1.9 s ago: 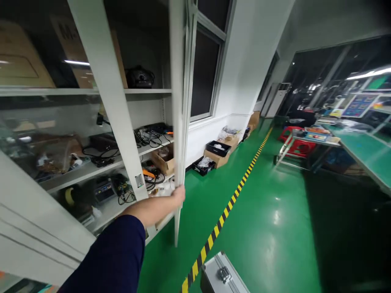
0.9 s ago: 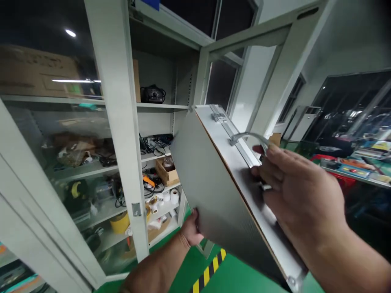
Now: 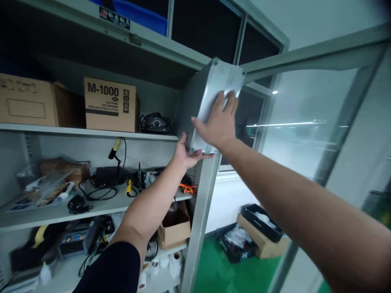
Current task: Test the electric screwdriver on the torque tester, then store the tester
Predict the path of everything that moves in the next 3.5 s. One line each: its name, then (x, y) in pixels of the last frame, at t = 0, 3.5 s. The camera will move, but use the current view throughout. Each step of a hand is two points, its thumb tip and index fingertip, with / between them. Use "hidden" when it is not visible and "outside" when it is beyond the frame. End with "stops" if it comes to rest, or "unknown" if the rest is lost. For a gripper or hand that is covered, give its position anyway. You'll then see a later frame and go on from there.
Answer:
gray glass-paneled cabinet door: (293, 171) (172, 197)
right hand: (193, 116)/(218, 89) outside/(115, 290)

